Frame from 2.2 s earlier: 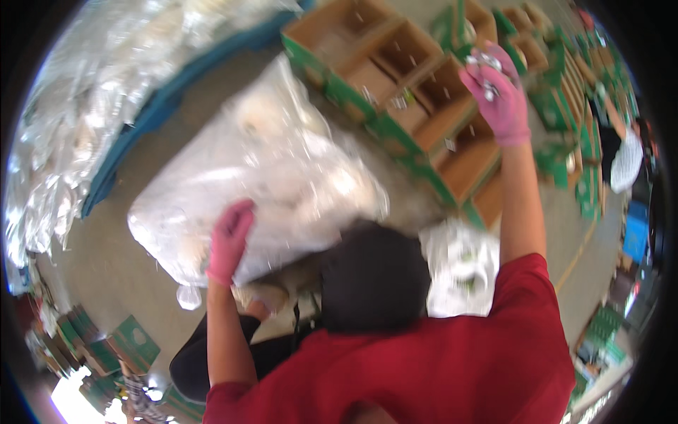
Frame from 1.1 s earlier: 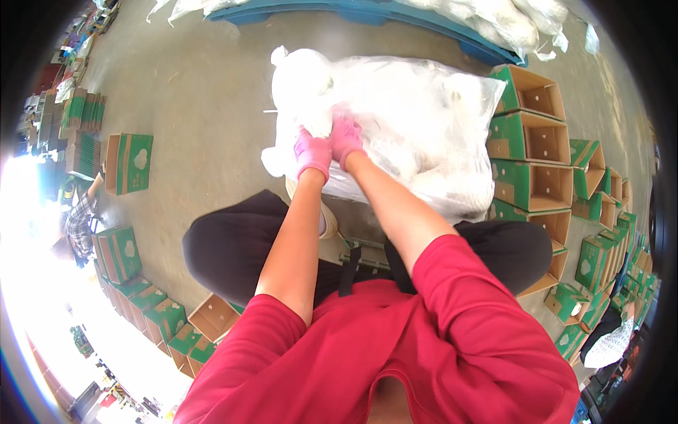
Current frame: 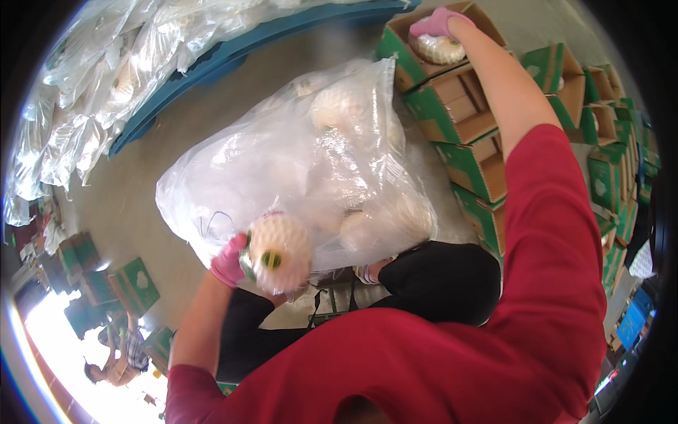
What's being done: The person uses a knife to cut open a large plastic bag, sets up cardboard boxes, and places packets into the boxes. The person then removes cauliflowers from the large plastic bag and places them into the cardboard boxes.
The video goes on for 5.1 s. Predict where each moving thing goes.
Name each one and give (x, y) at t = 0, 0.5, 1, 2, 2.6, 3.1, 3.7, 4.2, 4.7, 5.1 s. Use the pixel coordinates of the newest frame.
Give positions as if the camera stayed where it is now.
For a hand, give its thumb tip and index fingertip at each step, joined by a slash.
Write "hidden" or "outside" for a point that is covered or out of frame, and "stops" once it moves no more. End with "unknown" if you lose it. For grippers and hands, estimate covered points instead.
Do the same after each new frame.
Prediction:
large clear plastic bag: (302, 170) (302, 170) (302, 170) (338, 189) (308, 191) (293, 197) (278, 229) (278, 229) (291, 189) (303, 205)
cauliflower in white foam net: (439, 46) (418, 65) stops
cauliflower in white foam net: (279, 252) (444, 12) (469, 13) (441, 54) stops
cauliflower in white foam net: hidden hidden hidden hidden hidden hidden (259, 229) (313, 182) (495, 82) (455, 105)
left hand: (243, 231)/(279, 215) outside (322, 230)/(326, 242) (370, 159)/(376, 122) (333, 200)/(323, 158) (267, 169)/(264, 160) (227, 225)/(252, 206) (259, 234)/(294, 187) (270, 214)/(264, 212) (298, 198)/(287, 204)
right hand: (413, 32)/(428, 31) outside/(446, 5) (501, 15)/(468, 3) (398, 156)/(392, 152) (449, 211)/(432, 211) (393, 145)/(389, 136) (284, 230)/(270, 213) (382, 195)/(335, 143) (497, 76)/(495, 67) (440, 101)/(454, 97)

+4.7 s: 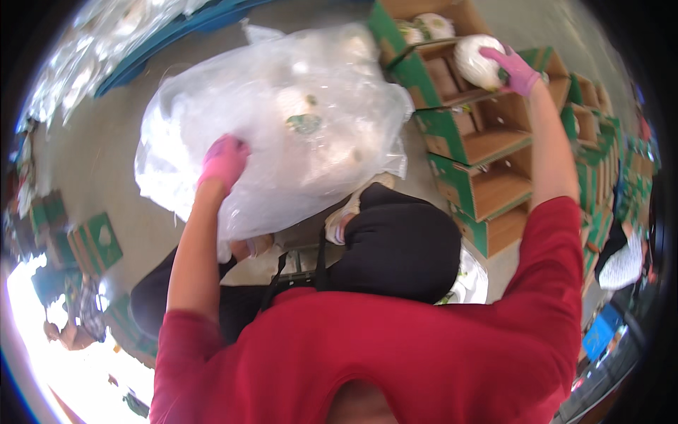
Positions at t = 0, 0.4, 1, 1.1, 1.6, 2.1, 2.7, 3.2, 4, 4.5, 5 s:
large clear plastic bag: (270, 127) (282, 133) (259, 141) (257, 141) (251, 147) (258, 130) (251, 127) (251, 127) (289, 129) (283, 141) (291, 137)
cauliflower in white foam net: (480, 60) (439, 81) stops
cauliflower in white foam net: (300, 111) (300, 111) (300, 111) (300, 111) (300, 111) (311, 103) (314, 101) (465, 102) (463, 76) stops
cauliflower in white foam net: hidden hidden hidden hidden hidden hidden (341, 175) (341, 175) (305, 171) (340, 181) hidden
left hand: (245, 149)/(238, 150) (279, 124)/(265, 132) (249, 125)/(211, 95) (224, 123)/(193, 105) (270, 154)/(263, 148) (296, 83)/(312, 89) (261, 94)/(303, 87) (316, 114)/(313, 106) (317, 197)/(322, 180) (338, 203)/(320, 183) (315, 209)/(324, 194)
right hand: (483, 52)/(482, 49) (425, 74)/(439, 75) (301, 108)/(295, 93) (350, 98)/(352, 86) (313, 122)/(318, 112) (352, 108)/(337, 80) (344, 109)/(344, 51) (481, 90)/(460, 68) (441, 110)/(441, 111) (382, 189)/(386, 185) (373, 200)/(366, 196)

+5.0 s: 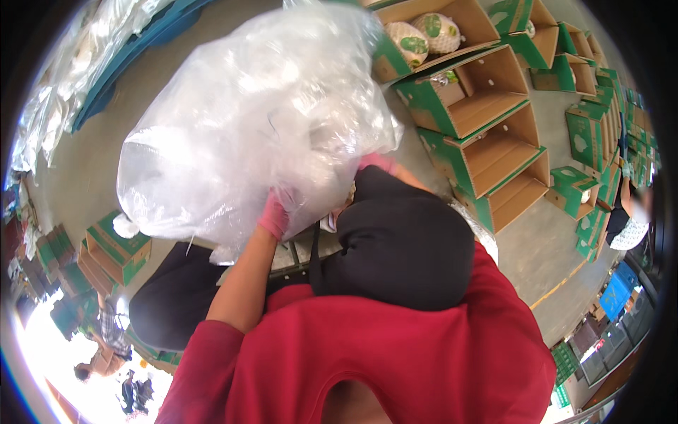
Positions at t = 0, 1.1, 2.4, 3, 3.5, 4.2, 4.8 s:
large clear plastic bag: (260, 127) (209, 112) (232, 112) (232, 112) (232, 112) (263, 99) (230, 121)
cauliflower in white foam net: hidden (224, 137) (291, 53) (185, 197) (330, 90) (437, 106) (448, 93)
left hand: (302, 196)/(308, 179) (190, 154)/(173, 133) (255, 64)/(269, 58) (145, 143)/(188, 99) (240, 104)/(213, 84) (290, 180)/(254, 114) (203, 136)/(144, 117)
right hand: (360, 179)/(352, 175) (316, 61)/(319, 51) (309, 58)/(299, 28) (286, 118)/(252, 61) (409, 83)/(339, 62) (421, 88)/(420, 85) (450, 83)/(459, 74)

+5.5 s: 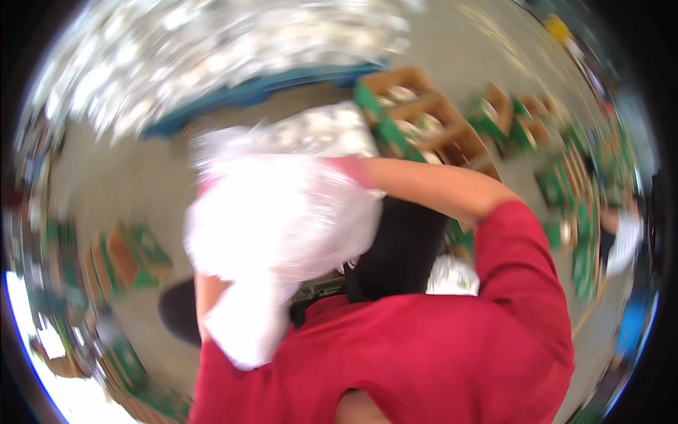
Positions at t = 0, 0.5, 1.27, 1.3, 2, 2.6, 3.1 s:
large clear plastic bag: (278, 228) (334, 77) (558, 287) (560, 308) outside hidden hidden
left hand: (270, 202)/(281, 192) (261, 89)/(249, 70) (533, 255)/(534, 245) (539, 284)/(542, 273) (379, 133)/(375, 117) (248, 128)/(246, 118) (164, 199)/(164, 189)
right hand: (302, 209)/(261, 158) (289, 138)/(283, 94) (533, 311)/(582, 316) (535, 321)/(580, 329) outside (545, 280)/(548, 264) (475, 309)/(468, 306)

